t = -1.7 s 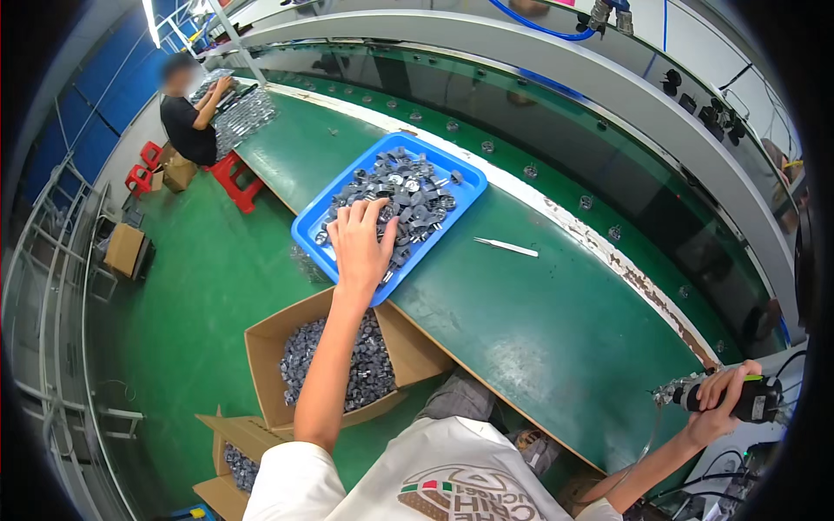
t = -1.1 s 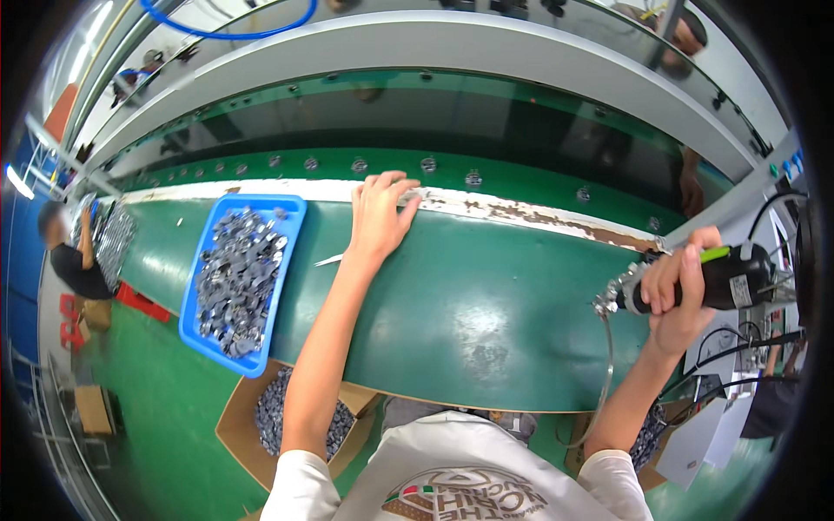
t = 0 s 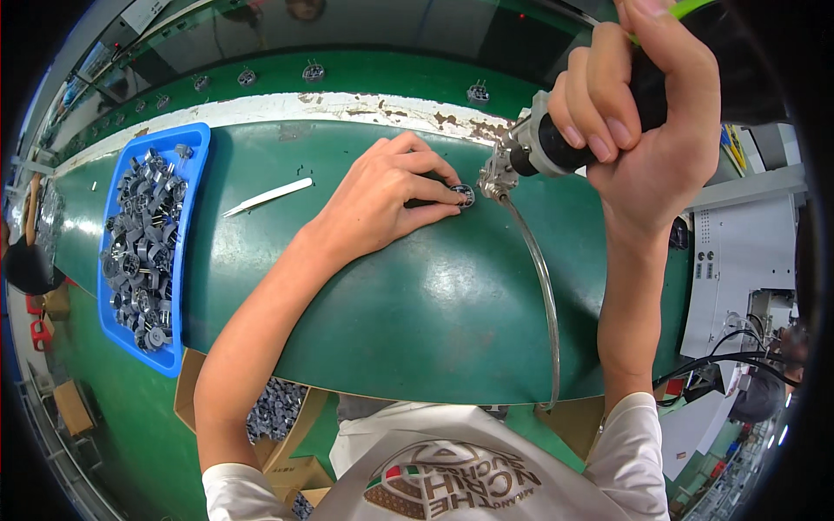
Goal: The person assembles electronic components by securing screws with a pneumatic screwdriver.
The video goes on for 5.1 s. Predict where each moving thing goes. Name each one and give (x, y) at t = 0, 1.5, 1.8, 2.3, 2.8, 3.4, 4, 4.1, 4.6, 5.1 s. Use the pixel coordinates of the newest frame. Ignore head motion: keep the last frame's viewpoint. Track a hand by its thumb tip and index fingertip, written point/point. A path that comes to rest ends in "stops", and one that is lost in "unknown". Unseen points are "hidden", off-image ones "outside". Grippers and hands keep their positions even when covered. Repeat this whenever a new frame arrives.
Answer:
black pneumatic screwdriver: (612, 111) (634, 119) (585, 111) (575, 101) (563, 99) (623, 61) (667, 54) (681, 48) outside (658, 9)
round gray plug component: (461, 197) (456, 169) (444, 164) (447, 167) (447, 169) (450, 164) hidden hidden hidden hidden
round gray plug component: (246, 77) (246, 77) (246, 77) (246, 77) (246, 77) (246, 77) (299, 75) (308, 76) (347, 78) (438, 175)
left hand: (447, 212)/(457, 195) (441, 188)/(449, 172) (437, 178)/(440, 162) (438, 182)/(440, 168) (438, 181)/(440, 167) (440, 182)/(444, 168) (142, 281)/(137, 278) (127, 279)/(125, 277) (365, 76)/(349, 73) (426, 194)/(436, 175)

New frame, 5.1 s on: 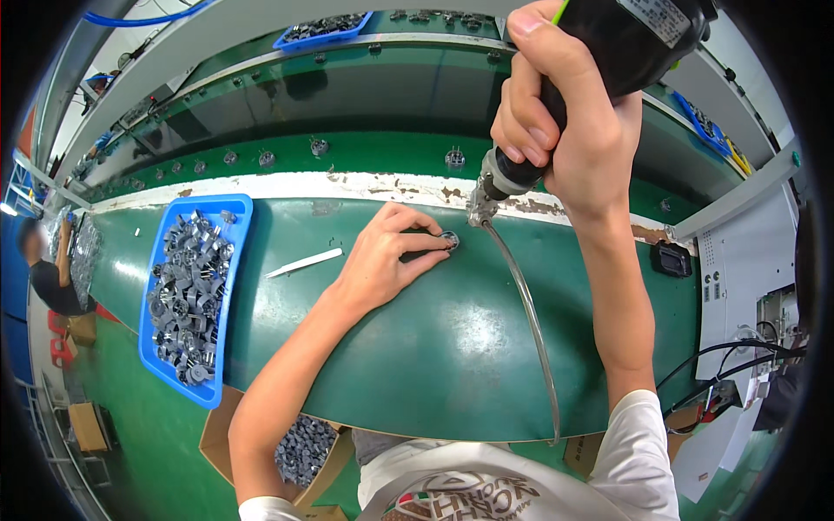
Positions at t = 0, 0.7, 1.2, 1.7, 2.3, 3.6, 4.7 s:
black pneumatic screwdriver: (580, 78) (510, 116) (504, 116) (559, 120) (520, 120) (490, 97) (592, 46)
round gray plug component: (318, 147) (318, 147) (318, 147) (318, 147) (318, 147) (318, 147) (417, 147)
left hand: (438, 259)/(445, 242) (437, 255)/(442, 241) (439, 256)/(442, 242) (436, 249)/(436, 236) (432, 250)/(424, 235) (439, 252)/(426, 239) (426, 155)/(403, 146)
right hand: outside/(526, 34) (454, 33)/(468, 65) (440, 44)/(457, 73) outside/(518, 26) (458, 38)/(473, 68) (412, 72)/(433, 94) (506, 6)/(522, 26)

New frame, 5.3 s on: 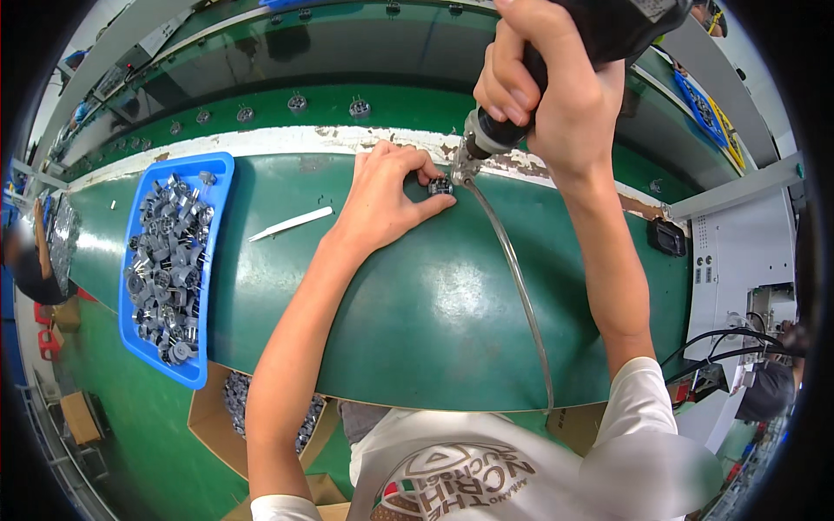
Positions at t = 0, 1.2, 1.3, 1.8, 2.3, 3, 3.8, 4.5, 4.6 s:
black pneumatic screwdriver: (554, 65) (525, 61) (528, 61) (644, 80) (563, 67) (527, 82) (504, 72) (635, 52) (641, 54)
round gray plug component: (440, 186) (435, 189) (436, 189) (452, 194) (454, 190) (446, 193) (448, 190) (205, 214) (205, 214)
left hand: (443, 203)/(429, 181) (444, 203)/(427, 184) (443, 204)/(426, 183) (455, 203)/(446, 184) (460, 208)/(452, 182) (463, 206)/(455, 181) (462, 206)/(450, 184) (226, 198)/(211, 171) (257, 177)/(242, 152)
right hand: outside/(514, 16) outside/(483, 21) outside/(482, 22) outside/(600, 1) outside/(506, 10) outside/(494, 17) outside/(471, 14) outside/(580, 3) outside/(586, 4)

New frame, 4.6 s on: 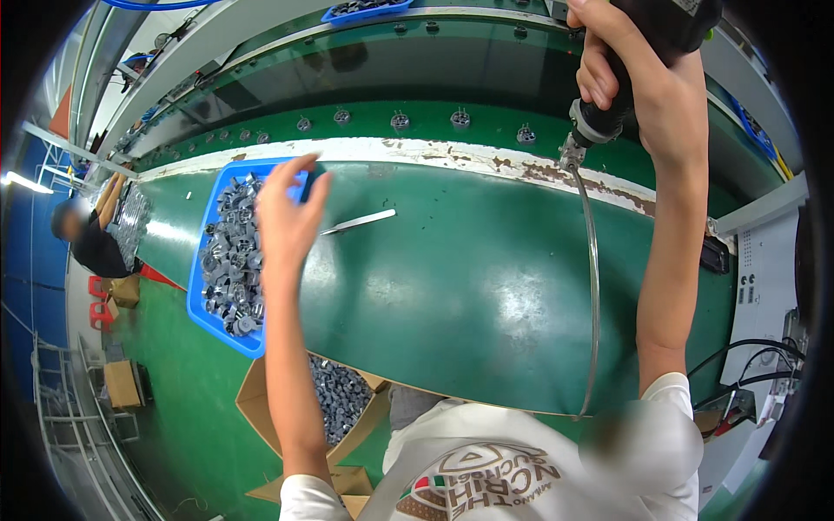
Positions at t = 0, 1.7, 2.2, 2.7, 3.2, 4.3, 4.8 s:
black pneumatic screwdriver: (632, 59) (526, 112) (529, 113) (523, 111) (517, 108) (537, 114) (529, 114)
round gray plug component: (400, 121) (483, 208) (484, 207) (482, 208) (482, 208) (470, 203) (472, 202)
left hand: (323, 182)/(310, 160) (498, 224)/(493, 202) (496, 225)/(494, 201) (497, 225)/(492, 201) (500, 224)/(495, 202) (504, 221)/(471, 201) (505, 221)/(472, 204)
right hand: outside/(577, 20) (482, 28)/(487, 59) (489, 22)/(489, 53) unknown

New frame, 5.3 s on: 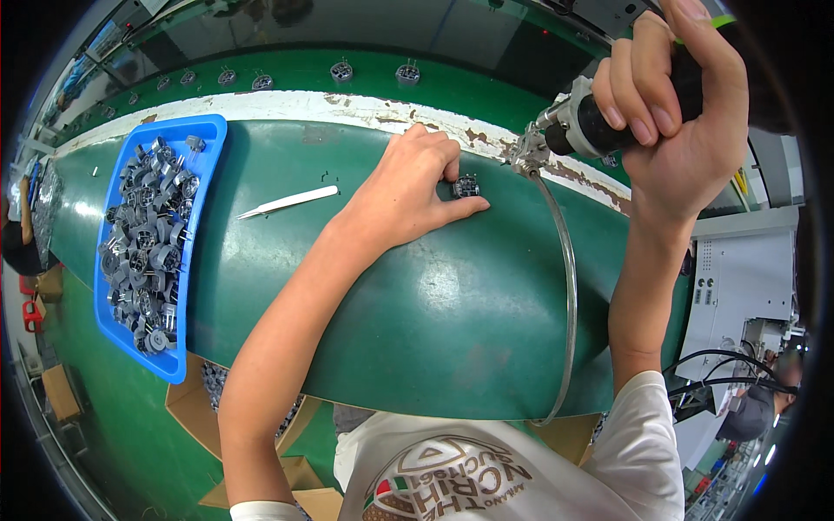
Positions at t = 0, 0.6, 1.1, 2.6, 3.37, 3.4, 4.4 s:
black pneumatic screwdriver: (652, 98) (632, 94) (616, 100) (712, 112) (655, 95) (650, 91) (599, 74)
round gray plug component: (341, 70) (341, 70) (341, 70) (341, 70) (478, 179) stops
left hand: (476, 204)/(439, 178) (477, 205)/(450, 177) (476, 205)/(447, 178) (197, 156)/(183, 127) (469, 198)/(479, 153) (470, 200)/(479, 151) (476, 203)/(478, 147)
right hand: (693, 9)/outside outside outside/(588, 8) unknown

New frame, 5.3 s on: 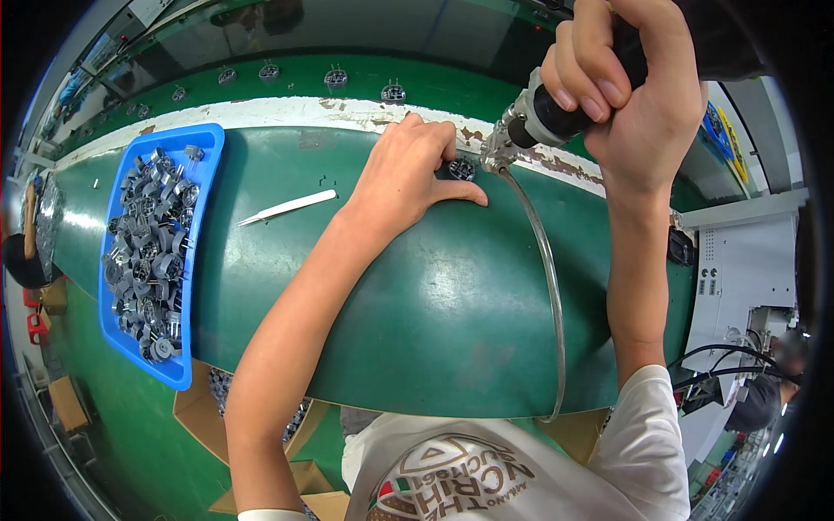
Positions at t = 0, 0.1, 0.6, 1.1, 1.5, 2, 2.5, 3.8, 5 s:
black pneumatic screwdriver: (612, 72) (604, 72) (580, 68) (704, 123) (671, 74) (718, 81) (728, 110) (645, 87) (606, 62)
round gray plug component: (335, 78) (335, 78) (335, 78) (335, 78) (335, 78) (335, 78) (494, 162) (485, 185) (463, 175)
left hand: (477, 203)/(439, 162) (475, 202)/(437, 163) (479, 202)/(440, 165) (479, 184)/(448, 147) (172, 263)/(147, 242) (345, 117)/(332, 97) (467, 194)/(473, 161) (470, 219)/(470, 186) (482, 217)/(475, 181)
right hand: outside outside outside (740, 83)/(696, 14) (650, 29)/(618, 37) (691, 25)/(669, 58) (741, 68)/(712, 85) (664, 45)/(625, 76) (578, 29)/(548, 61)

